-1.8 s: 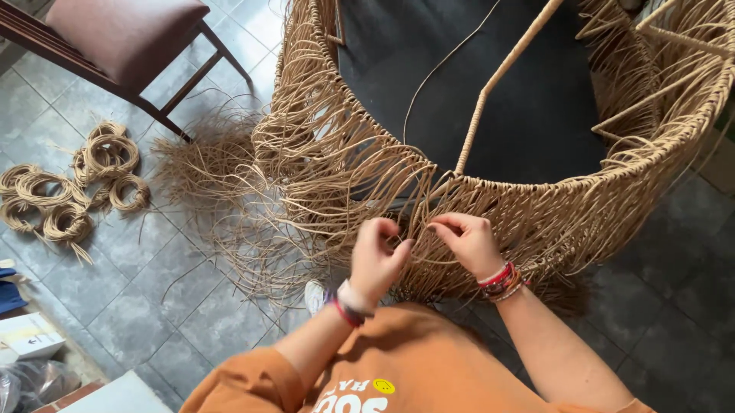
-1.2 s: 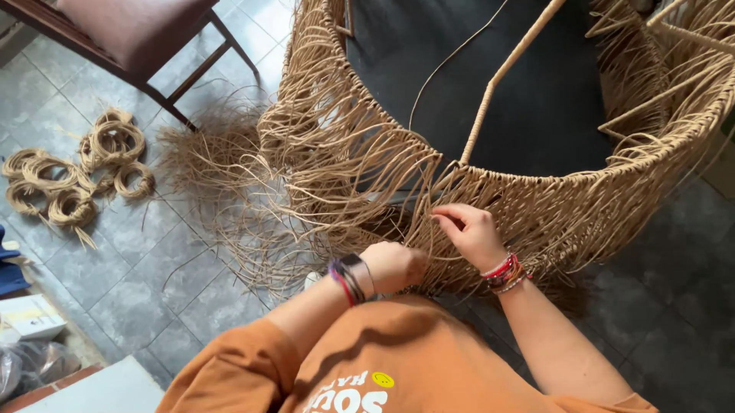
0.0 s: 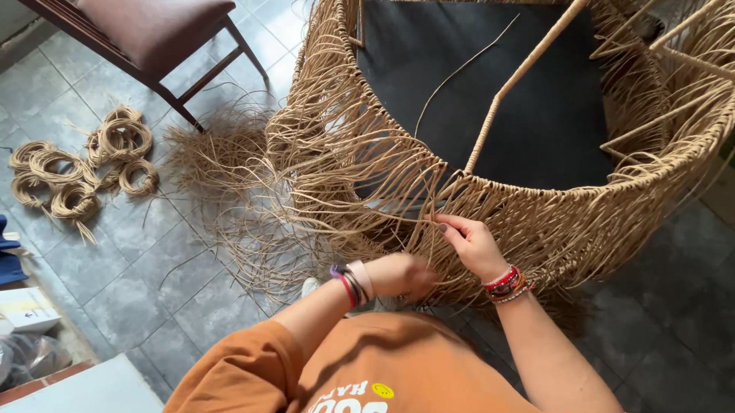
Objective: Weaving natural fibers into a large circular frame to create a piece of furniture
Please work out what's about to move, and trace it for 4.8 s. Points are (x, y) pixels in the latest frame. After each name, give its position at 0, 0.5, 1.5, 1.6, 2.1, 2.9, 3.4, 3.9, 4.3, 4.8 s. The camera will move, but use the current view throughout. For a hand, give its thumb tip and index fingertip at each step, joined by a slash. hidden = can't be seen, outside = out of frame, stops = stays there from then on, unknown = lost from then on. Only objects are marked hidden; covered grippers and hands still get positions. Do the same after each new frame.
tan fiber strand: (427, 232) (423, 235) (428, 225) (423, 230) (422, 222) (436, 204) (439, 197) (417, 224) (421, 218) hidden
left hand: (429, 276)/(429, 278) (417, 296)/(410, 294) (432, 259)/(431, 270) (414, 275)/(408, 283) (420, 260)/(418, 257) (411, 100)/(411, 130) (417, 73)/(419, 94) (418, 236)/(434, 246) (408, 254)/(403, 254) (290, 240)/(296, 252)
right hand: (443, 226)/(434, 218) (439, 226)/(429, 218) (436, 224)/(427, 219) (435, 226)/(427, 221) (426, 218)/(416, 211) (453, 230)/(438, 224) (447, 251)/(436, 248) (407, 269)/(403, 275) (456, 206)/(449, 201) (420, 297)/(415, 290)

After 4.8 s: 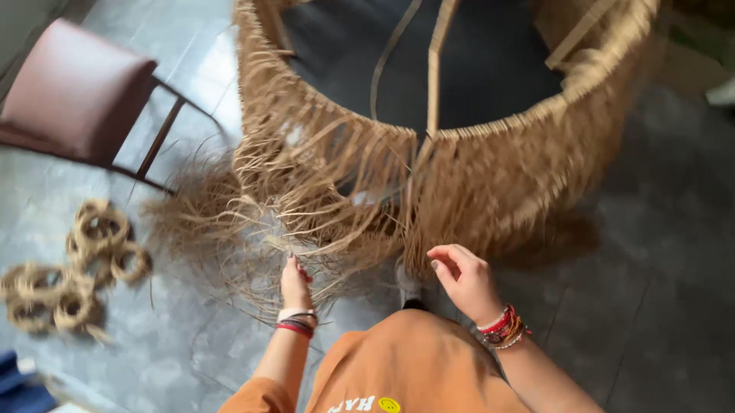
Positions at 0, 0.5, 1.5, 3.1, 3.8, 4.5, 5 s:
long tan fiber strand: hidden outside (482, 358) outside outside outside outside
left hand: (297, 258)/(307, 267) (471, 382)/(464, 394) (468, 370)/(469, 364) outside outside outside outside
right hand: (436, 262)/(429, 257) outside/(477, 407) (459, 378)/(468, 372) outside outside outside outside

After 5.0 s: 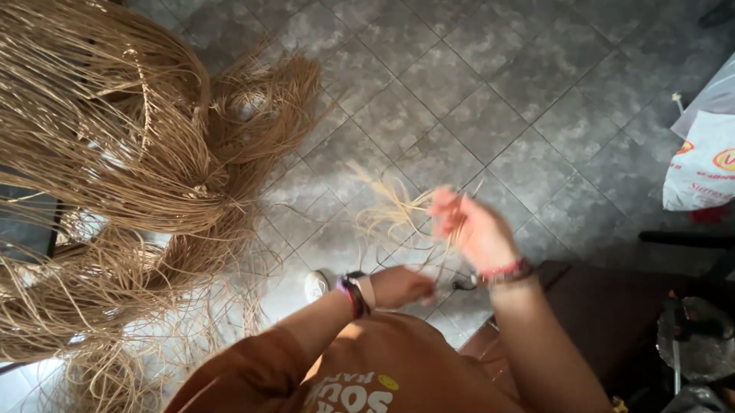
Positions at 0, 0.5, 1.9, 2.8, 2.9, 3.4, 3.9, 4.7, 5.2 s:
long tan fiber strand: (408, 216) (419, 226) (449, 185) (394, 202) (387, 204) (438, 209) (430, 216) (431, 229) (392, 226)
left hand: (426, 294)/(430, 287) (404, 178)/(421, 171) (421, 293)/(412, 299) (359, 141)/(369, 147) (340, 130)/(356, 142) (435, 258)/(435, 259) (435, 219)/(447, 221) (433, 216)/(440, 223) (315, 226)/(305, 231)
right hand: (464, 196)/(438, 195) (442, 263)/(428, 276) (470, 204)/(444, 203) (443, 261)/(438, 282) (444, 261)/(436, 274) (443, 190)/(421, 202) (425, 228)/(424, 258) (434, 234)/(432, 261) (463, 234)/(454, 235)

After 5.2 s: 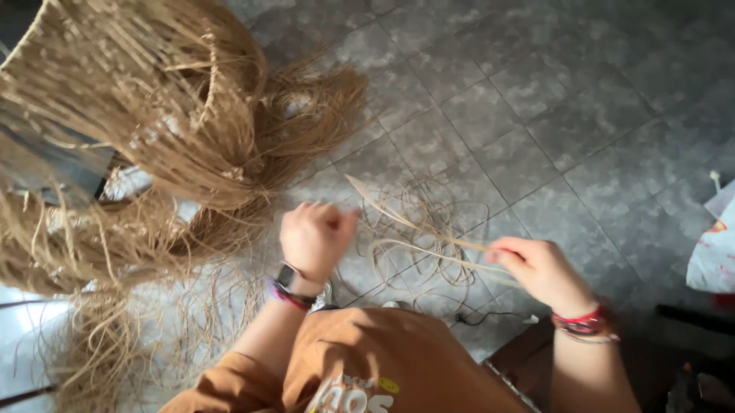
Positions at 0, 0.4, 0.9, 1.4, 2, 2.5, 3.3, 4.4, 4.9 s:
long tan fiber strand: (431, 235) (371, 208) (243, 194) (125, 193) (53, 154) (35, 124) (25, 120) (39, 108) (42, 114)
left hand: (358, 220)/(347, 223) (299, 231)/(294, 237) (196, 237)/(201, 237) (114, 253)/(107, 244) (53, 229)/(43, 226) (32, 168)/(23, 169) (5, 147)/(4, 148) (59, 122)/(38, 114) (80, 129)/(80, 130)
right hand: (498, 256)/(488, 255) (453, 212)/(444, 212) (296, 180)/(292, 184) (154, 173)/(157, 179) (58, 88)/(75, 98) (46, 85)/(67, 89) (51, 88)/(61, 91) (38, 90)/(50, 91) (40, 96)/(30, 102)

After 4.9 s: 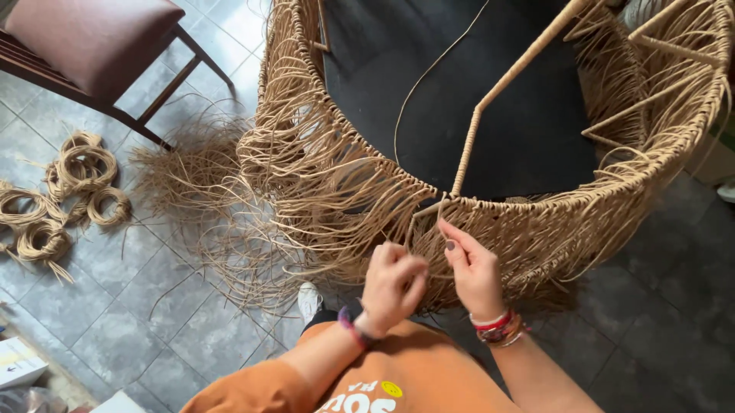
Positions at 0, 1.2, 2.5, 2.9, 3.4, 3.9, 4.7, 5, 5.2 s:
long tan fiber strand: (430, 229) (428, 253) (419, 245) (428, 241) (425, 241) (420, 245) (420, 233) (418, 235) (410, 243)
left hand: (428, 271)/(426, 266) (433, 277)/(416, 286) (406, 296)/(407, 301) (430, 280)/(431, 277) (418, 274)/(433, 274) (406, 282)/(410, 277) (421, 284)/(411, 289) (411, 274)/(408, 280) (397, 311)/(394, 300)
right hand: (452, 240)/(440, 223) (432, 242)/(430, 242) (438, 250)/(424, 234) (439, 247)/(422, 231) (436, 245)/(420, 231) (434, 244)/(419, 233) (430, 239)/(416, 230) stops

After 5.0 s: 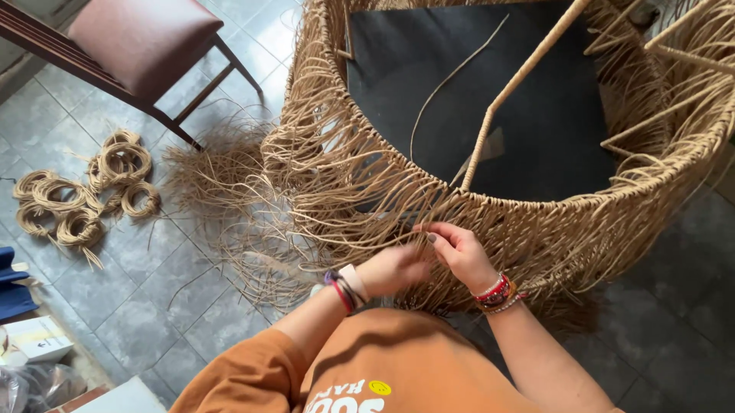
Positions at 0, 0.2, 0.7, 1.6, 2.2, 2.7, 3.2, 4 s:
long tan fiber strand: (425, 234) (417, 241) (413, 231) (441, 194) (412, 254) hidden hidden hidden
bunch of tan fringe fibers: (358, 195) (358, 195) (358, 195) (358, 195) (358, 195) (358, 195) (352, 187) (270, 137)
left hand: (417, 274)/(414, 280) (401, 309)/(399, 299) (403, 231)/(417, 220) (428, 105)/(434, 133) (396, 253)/(392, 261) (366, 219)/(352, 211) (415, 173)/(392, 138) (219, 102)/(225, 105)
right hand: (431, 237)/(419, 229) (432, 238)/(419, 228) (430, 238)/(419, 231) (425, 266)/(416, 258) (394, 296)/(406, 300) (448, 194)/(445, 185) (437, 189)/(435, 179) (430, 207)/(443, 174)

